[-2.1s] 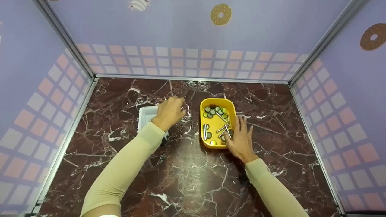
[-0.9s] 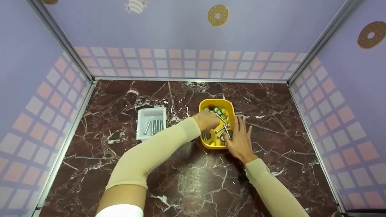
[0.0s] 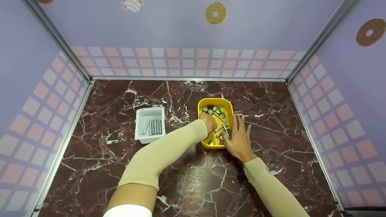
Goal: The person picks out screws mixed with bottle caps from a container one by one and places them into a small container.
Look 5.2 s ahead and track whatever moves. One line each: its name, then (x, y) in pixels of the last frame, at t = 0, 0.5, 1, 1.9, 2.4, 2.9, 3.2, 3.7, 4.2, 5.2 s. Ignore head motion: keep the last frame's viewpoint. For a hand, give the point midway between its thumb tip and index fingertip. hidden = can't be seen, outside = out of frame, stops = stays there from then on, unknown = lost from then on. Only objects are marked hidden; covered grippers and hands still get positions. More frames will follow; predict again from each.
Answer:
long silver screw: hidden hidden hidden (213, 120) (201, 113) (187, 113) (180, 110) (165, 109) (159, 111) (154, 119)
left hand: (208, 127) (207, 128) (207, 131) (209, 117) (197, 112) (186, 110) (179, 109) (165, 108) (157, 110) (152, 117)

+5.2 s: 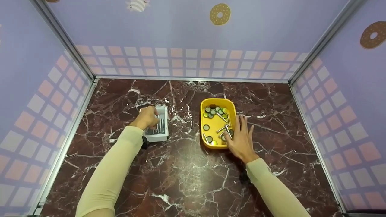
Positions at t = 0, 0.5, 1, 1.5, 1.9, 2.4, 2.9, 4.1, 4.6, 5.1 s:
left hand: (155, 116) (155, 119) (157, 116) (158, 111) (165, 107) (184, 108) (200, 114) (207, 137) (207, 137) unknown

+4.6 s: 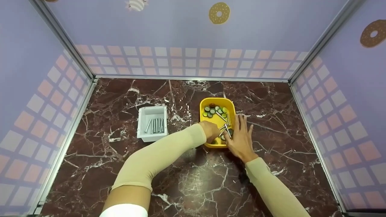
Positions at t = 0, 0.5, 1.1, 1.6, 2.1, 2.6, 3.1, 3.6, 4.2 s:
long silver screw: hidden hidden hidden (213, 136) (210, 126) (199, 120) (182, 115) (163, 110) (154, 117)

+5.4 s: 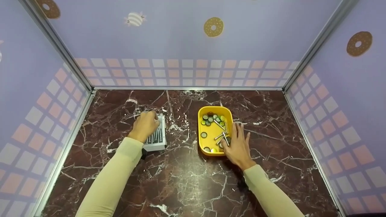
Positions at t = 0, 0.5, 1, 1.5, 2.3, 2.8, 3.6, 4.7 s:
long silver screw: (226, 139) (226, 139) (226, 139) (226, 139) (226, 141) (225, 139) (220, 137) (210, 129)
left hand: (156, 118) (172, 116) (198, 120) (216, 126) (222, 130) (218, 129) (213, 131) (205, 123)

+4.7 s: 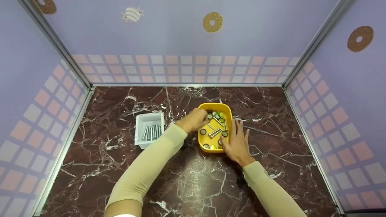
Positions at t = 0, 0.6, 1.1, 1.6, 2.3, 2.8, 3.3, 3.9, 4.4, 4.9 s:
long silver screw: (209, 126) (198, 125) (180, 123) (163, 121) (153, 128) (154, 131) hidden hidden hidden hidden
left hand: (204, 120) (193, 118) (176, 116) (159, 114) (154, 118) (157, 121) (158, 111) (185, 110) (208, 118) (214, 123)

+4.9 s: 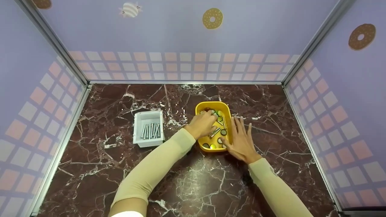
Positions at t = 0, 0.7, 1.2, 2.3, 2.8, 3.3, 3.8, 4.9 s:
long silver screw: (215, 131) hidden hidden (217, 127) (215, 125) (210, 123) (200, 119) (161, 119)
left hand: (214, 121) (215, 125) (215, 123) (213, 127) (213, 125) (210, 121) (200, 117) (161, 116)

